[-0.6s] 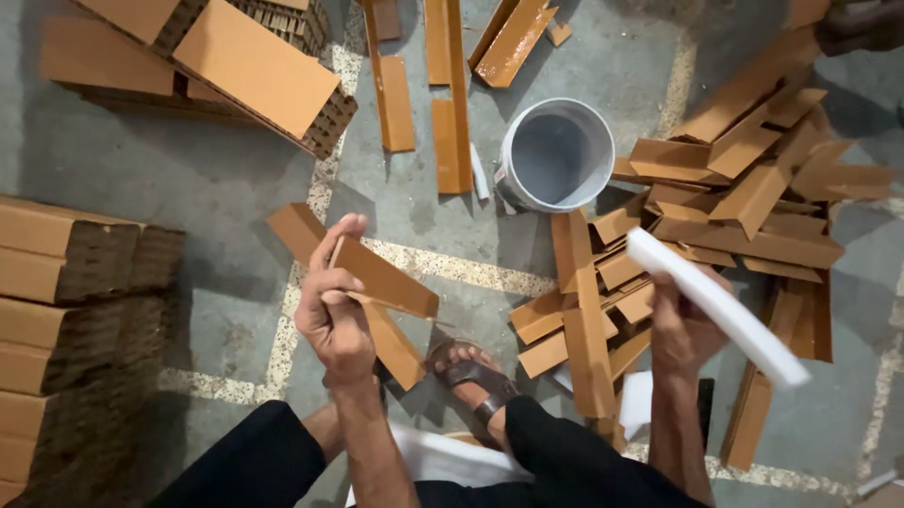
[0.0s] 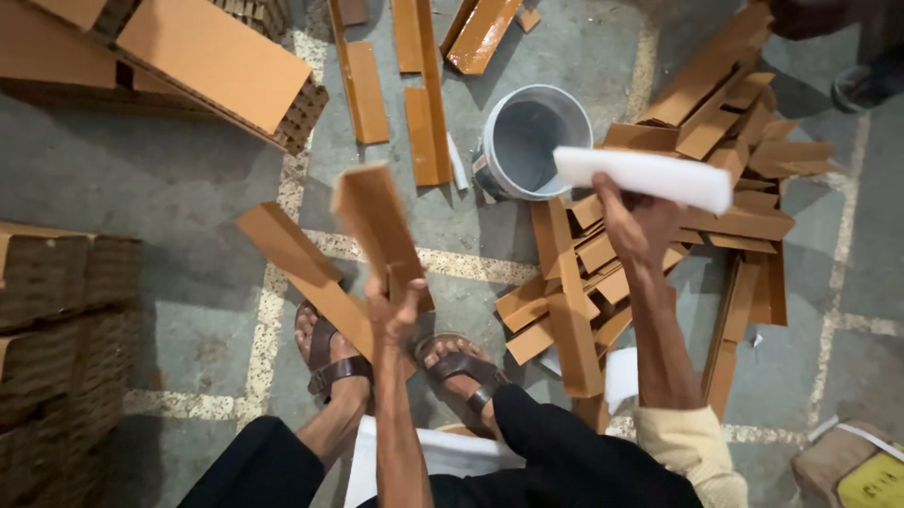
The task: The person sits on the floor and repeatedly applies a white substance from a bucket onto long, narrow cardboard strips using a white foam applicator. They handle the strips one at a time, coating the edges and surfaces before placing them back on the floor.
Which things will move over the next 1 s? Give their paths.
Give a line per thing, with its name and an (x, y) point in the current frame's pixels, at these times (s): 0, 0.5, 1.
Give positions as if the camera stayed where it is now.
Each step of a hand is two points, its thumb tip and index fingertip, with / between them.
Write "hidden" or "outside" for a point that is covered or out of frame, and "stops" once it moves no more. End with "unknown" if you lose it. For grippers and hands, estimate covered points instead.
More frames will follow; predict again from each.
brown angled cardboard strip: (381, 236) (395, 200) (561, 257)
white foam strip: (643, 176) (601, 137) (828, 206)
left hand: (418, 278)/(408, 256) (409, 272)/(409, 252) (512, 309)/(496, 274)
right hand: (598, 178)/(617, 166) (576, 144)/(592, 128) (790, 187)/(795, 187)

